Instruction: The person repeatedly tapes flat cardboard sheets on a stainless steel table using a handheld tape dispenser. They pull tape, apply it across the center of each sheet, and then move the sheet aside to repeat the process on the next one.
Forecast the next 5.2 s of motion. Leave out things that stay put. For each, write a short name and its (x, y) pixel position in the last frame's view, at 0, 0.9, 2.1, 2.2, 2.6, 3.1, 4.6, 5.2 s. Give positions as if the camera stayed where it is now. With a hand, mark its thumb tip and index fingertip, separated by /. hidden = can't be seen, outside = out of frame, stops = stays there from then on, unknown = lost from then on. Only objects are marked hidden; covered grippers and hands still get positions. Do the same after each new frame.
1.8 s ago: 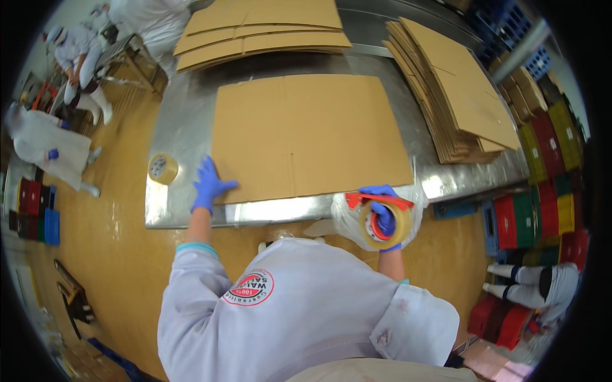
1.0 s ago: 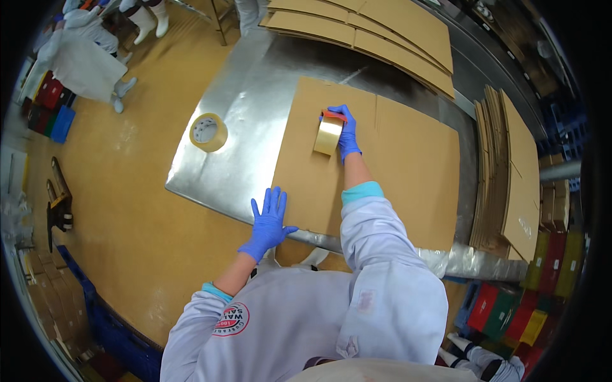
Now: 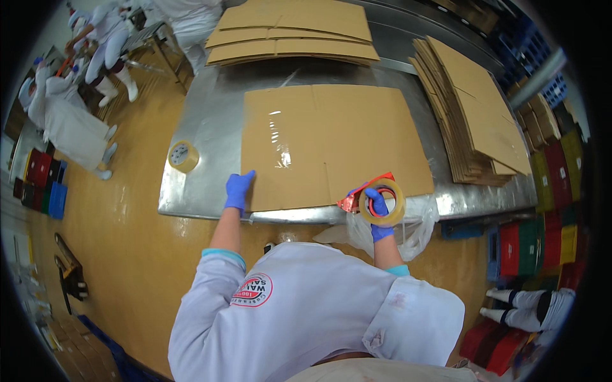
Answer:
flat brown cardboard sheet: (327, 145) (322, 14) (321, 20) stops
red tape dispenser with tape roll: (379, 200) (361, 80) (428, 290) (429, 281) (410, 197) (355, 145) (347, 134) (347, 134)
bunch of thin clear plastic strips: hidden (295, 156) (398, 206) (392, 204) (372, 184) (326, 180) (346, 185) (334, 196)
left hand: (252, 175)/(242, 180) (204, 37)/(193, 33) (386, 211)/(389, 210) (386, 204)/(388, 204) (319, 155)/(321, 152) (241, 144)/(242, 137) (328, 169)/(330, 169) (307, 182)/(310, 181)
right hand: (367, 193)/(368, 188) (348, 77)/(351, 76) (426, 278)/(431, 270) (425, 270)/(429, 263) (415, 179)/(416, 179) (362, 135)/(362, 134) (405, 186)/(420, 188) (385, 189)/(386, 185)

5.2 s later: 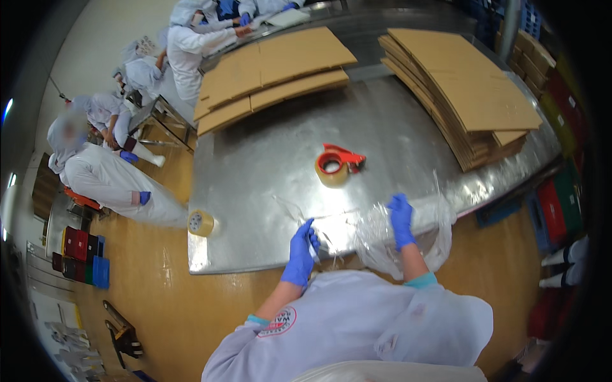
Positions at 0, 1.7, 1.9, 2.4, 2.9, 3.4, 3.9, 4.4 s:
red tape dispenser with tape roll: (335, 164) (335, 164) (335, 164) (335, 164) (340, 164) (442, 252) (444, 352) (460, 359)
bunch of thin clear plastic strips: (318, 236) (422, 212) (412, 258) (406, 248) hidden hidden hidden hidden
left hand: (308, 223)/(311, 221) (383, 215)/(391, 205) (323, 211)/(327, 207) (294, 244)/(296, 242) (290, 245)/(292, 237) (324, 219)/(328, 209) (410, 250)/(409, 244) (382, 256)/(392, 260)
right hand: (394, 203)/(393, 199) (435, 225)/(437, 216) (418, 258)/(419, 253) (407, 265)/(409, 252) (340, 154)/(345, 143) (441, 246)/(448, 237) (442, 349)/(454, 350) (461, 351)/(473, 351)

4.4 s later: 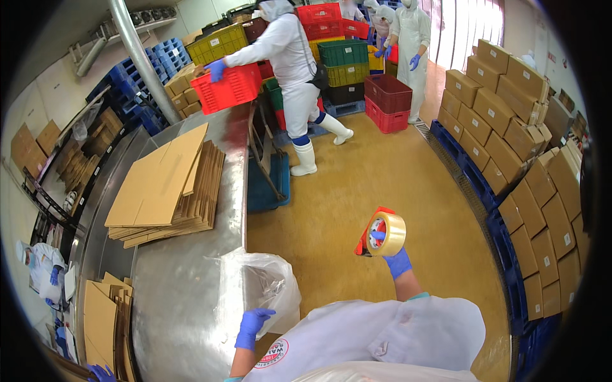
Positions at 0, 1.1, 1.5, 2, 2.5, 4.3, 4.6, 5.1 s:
red tape dispenser with tape roll: (382, 233) (327, 247) (264, 321) outside outside (267, 372) outside (299, 368)
left hand: (269, 318)/(274, 310) (280, 303)/(258, 291) (285, 329)/(243, 330) outside outside outside outside outside
right hand: (373, 235)/(378, 219) (325, 254)/(320, 242) (266, 319)/(258, 306) outside outside (250, 359)/(241, 357) (280, 372)/(270, 368) (292, 351)/(290, 346)

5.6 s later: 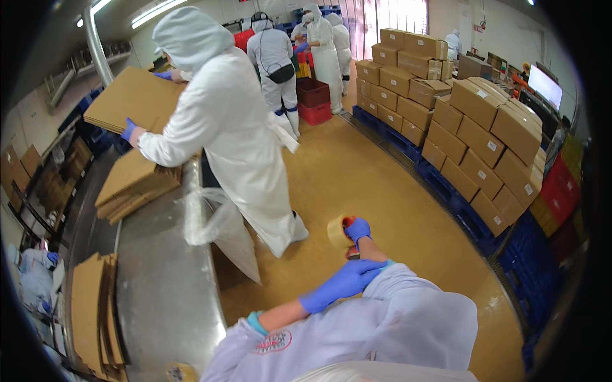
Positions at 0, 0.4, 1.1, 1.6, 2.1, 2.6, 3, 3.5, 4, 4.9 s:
red tape dispenser with tape roll: (342, 234) (430, 301) (427, 320) (417, 313) (389, 307) (337, 335) (333, 323) (393, 325) outside (439, 368)
left hand: (382, 273)/(387, 263) (442, 320)/(454, 305) (475, 304)/(486, 294) (306, 321)/(300, 318) (314, 363)/(315, 363) outside outside (280, 343)/(279, 344) (305, 356)/(304, 354) (373, 352)/(369, 349)
right hand: (350, 229)/(354, 225) (429, 292)/(435, 294) (431, 313)/(432, 318) (420, 312)/(419, 313) (388, 311)/(391, 304) (334, 344)/(330, 340) (325, 324)/(329, 318) (388, 318)/(396, 319) (411, 378)/(415, 380) (438, 368)/(437, 368)

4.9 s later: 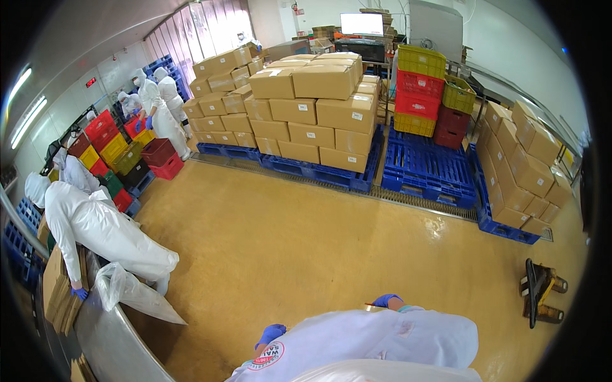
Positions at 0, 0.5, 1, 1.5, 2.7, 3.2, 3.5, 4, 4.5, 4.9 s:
red tape dispenser with tape roll: (374, 307) (371, 306) (368, 308) (374, 310) (337, 293) (303, 305) (298, 319) (288, 315) (287, 313) (276, 310)
left hand: (285, 330)/(284, 330) (278, 357)/(277, 358) (289, 360)/(288, 361) (291, 357)/(290, 358) outside outside outside outside outside outside
right hand: (369, 308)/(373, 307) (368, 309)/(371, 307) (365, 307)/(369, 305) (370, 306)/(373, 308) (340, 299)/(333, 295) (306, 314)/(306, 309) (286, 318)/(298, 315) (274, 313)/(288, 312) (277, 314)/(289, 314) (268, 307)/(281, 308)

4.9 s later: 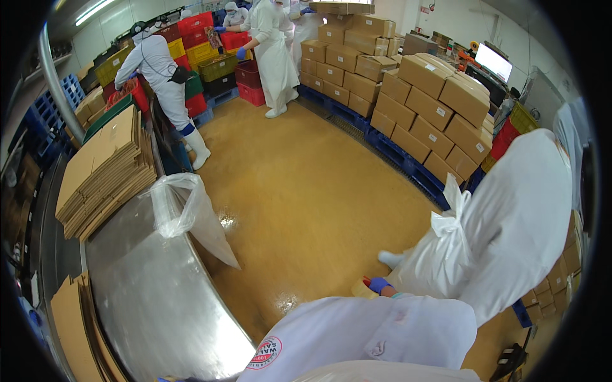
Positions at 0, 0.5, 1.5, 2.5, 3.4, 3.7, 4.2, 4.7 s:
red tape dispenser with tape roll: (365, 286) (350, 283) (361, 223) (390, 173) (351, 174) (363, 189) (351, 238) (343, 240)
left hand: (173, 370)/(156, 364) (168, 321)/(153, 313) (203, 268)/(190, 262) (281, 253)/(279, 248) (288, 308)/(308, 304) (318, 319)/(334, 313) (367, 355)/(367, 357) (350, 353)/(348, 351)
right hand: (361, 282)/(367, 285) (343, 276)/(352, 280) (363, 212)/(357, 217) (390, 162)/(380, 159) (346, 163)/(338, 167) (356, 182)/(351, 185) (341, 239)/(337, 244) (333, 243)/(331, 239)

